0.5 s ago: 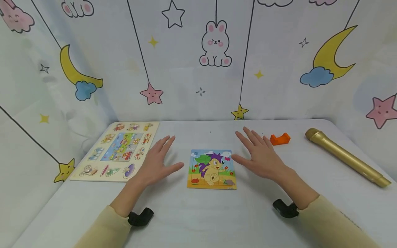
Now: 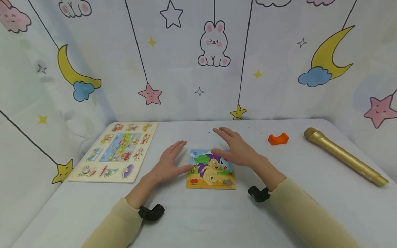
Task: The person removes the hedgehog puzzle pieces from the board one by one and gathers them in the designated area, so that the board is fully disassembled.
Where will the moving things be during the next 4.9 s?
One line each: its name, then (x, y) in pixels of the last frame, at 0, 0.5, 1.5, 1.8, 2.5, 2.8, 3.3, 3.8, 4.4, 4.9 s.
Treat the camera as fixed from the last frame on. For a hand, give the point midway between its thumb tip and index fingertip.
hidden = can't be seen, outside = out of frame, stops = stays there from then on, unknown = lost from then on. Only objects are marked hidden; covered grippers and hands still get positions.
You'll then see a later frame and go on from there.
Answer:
puzzle piece with blue sky and green leaf: (200, 158) (200, 158) (200, 158) (200, 158) (200, 158) (199, 158) (199, 157) (200, 154) (200, 153) (210, 144)
right hand: (214, 141) (201, 146) (199, 158) (199, 159) (199, 159) (199, 159) (199, 158) (199, 157) (201, 152) (212, 141)

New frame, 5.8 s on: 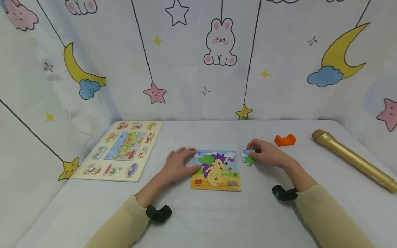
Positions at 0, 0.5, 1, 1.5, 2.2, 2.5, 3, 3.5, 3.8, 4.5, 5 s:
puzzle piece with purple hedgehog spikes: (215, 158) (215, 158) (215, 158) (215, 158) (215, 158) (215, 158) (212, 156) (212, 156) (212, 154) (236, 151) (258, 158)
right hand: (249, 154) (248, 155) (244, 149) (220, 152) (214, 160) (214, 160) (214, 156) (214, 156) (215, 154) (237, 149) (260, 155)

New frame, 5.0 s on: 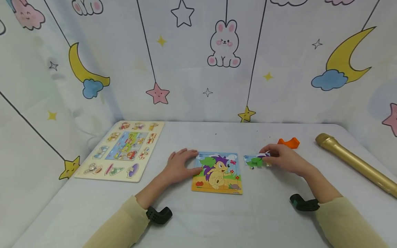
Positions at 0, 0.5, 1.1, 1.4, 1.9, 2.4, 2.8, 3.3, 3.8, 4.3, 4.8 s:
puzzle piece with cloud and pink butterfly: (229, 161) (229, 161) (229, 161) (229, 161) (229, 161) (229, 161) (229, 161) (230, 158) (229, 157) (230, 152) (245, 147)
right hand: (262, 158) (267, 160) (266, 158) (249, 155) (226, 158) (227, 163) (226, 162) (227, 161) (227, 161) (228, 154) (244, 147)

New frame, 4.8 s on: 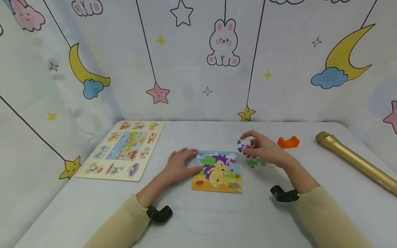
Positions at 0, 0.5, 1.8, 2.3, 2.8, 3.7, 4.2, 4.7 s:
puzzle piece with cloud and pink butterfly: (244, 145) (276, 152) (283, 162) stops
right hand: (244, 146) (273, 151) (283, 161) (283, 162) (279, 155) (211, 160) (207, 168) (207, 168)

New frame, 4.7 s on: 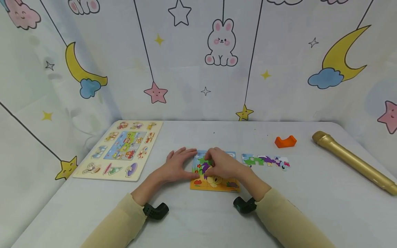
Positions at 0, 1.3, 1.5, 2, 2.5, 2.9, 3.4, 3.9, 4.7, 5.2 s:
puzzle piece with red flowers and purple spikes: (202, 168) (219, 157) (232, 160) (250, 172) stops
right hand: (205, 168) (222, 153) (235, 157) (253, 169) (255, 171) (255, 171) (252, 164) (227, 160) (215, 165) (214, 168)

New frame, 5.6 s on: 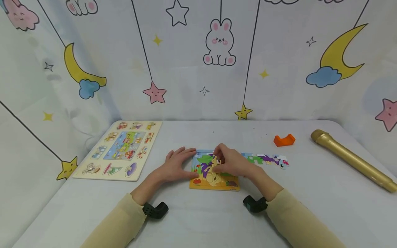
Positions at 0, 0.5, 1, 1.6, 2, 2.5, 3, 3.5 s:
puzzle piece with tan hedgehog body: (214, 166) (215, 166) (222, 164) (255, 167) (267, 172) stops
right hand: (214, 163) (215, 159) (222, 155) (255, 158) (268, 165) (267, 168) (267, 170) (265, 167)

